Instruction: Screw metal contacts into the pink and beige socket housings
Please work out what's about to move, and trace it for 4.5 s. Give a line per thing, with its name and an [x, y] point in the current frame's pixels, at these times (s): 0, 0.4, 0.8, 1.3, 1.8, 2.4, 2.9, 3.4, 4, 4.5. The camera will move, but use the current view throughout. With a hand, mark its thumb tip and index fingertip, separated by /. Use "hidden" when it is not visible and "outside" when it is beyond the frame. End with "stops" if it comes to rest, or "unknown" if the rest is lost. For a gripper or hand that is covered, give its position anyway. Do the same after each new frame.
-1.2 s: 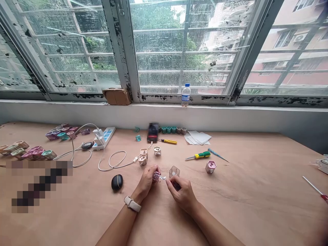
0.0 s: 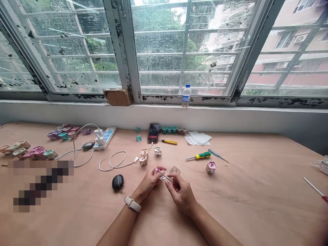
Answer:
pink socket housing insert: [156, 172] [157, 174] [159, 175] [160, 176] stops
left hand: [165, 171]/[165, 170] [168, 175]/[167, 172] [169, 179]/[168, 172] [170, 185]/[169, 174] stops

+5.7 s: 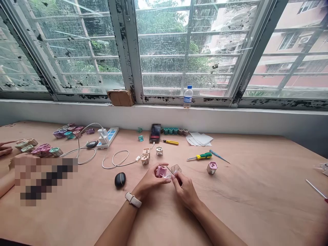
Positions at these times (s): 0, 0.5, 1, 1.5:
pink socket housing insert: [161, 172] [156, 167] stops
left hand: [171, 179]/[168, 165] [160, 166]/[160, 158] [158, 167]/[160, 166] [158, 167]/[158, 162]
right hand: [172, 176]/[174, 183] [175, 172]/[175, 178] [175, 174]/[176, 179] [171, 184]/[172, 184]

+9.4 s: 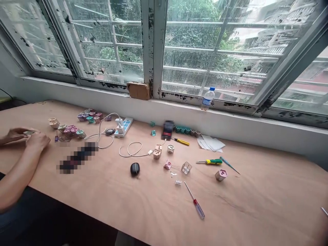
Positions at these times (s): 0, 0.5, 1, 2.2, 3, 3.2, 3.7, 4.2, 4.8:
red and purple handled screwdriver: [195, 201] [195, 202] [194, 200] [198, 196] [200, 194] [197, 193] [189, 178] stops
small white block with metal contacts: [178, 183] [178, 183] [178, 183] [177, 186] [177, 190] [177, 189] [172, 181] stops

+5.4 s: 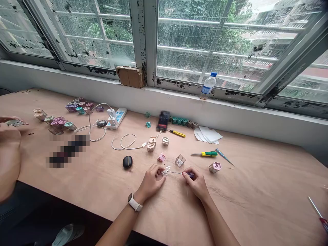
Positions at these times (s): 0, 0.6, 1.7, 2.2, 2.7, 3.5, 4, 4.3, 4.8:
left hand: [164, 175]/[165, 172] [163, 175]/[165, 172] [164, 178]/[171, 175] [162, 177]/[168, 170] stops

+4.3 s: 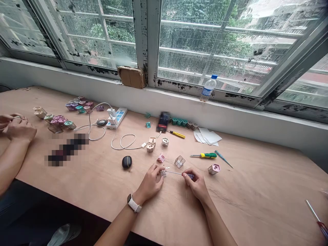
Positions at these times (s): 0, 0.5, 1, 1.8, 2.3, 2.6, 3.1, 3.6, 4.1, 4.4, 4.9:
right hand: [183, 173]/[183, 176] [182, 174]/[182, 175] [182, 172]/[182, 174] [180, 174]/[178, 172] [181, 173]/[179, 172] [183, 172]/[184, 174] [182, 173]/[182, 173] [179, 174]/[177, 170] [178, 174]/[177, 170] [179, 173]/[178, 170] [184, 170]/[182, 171]

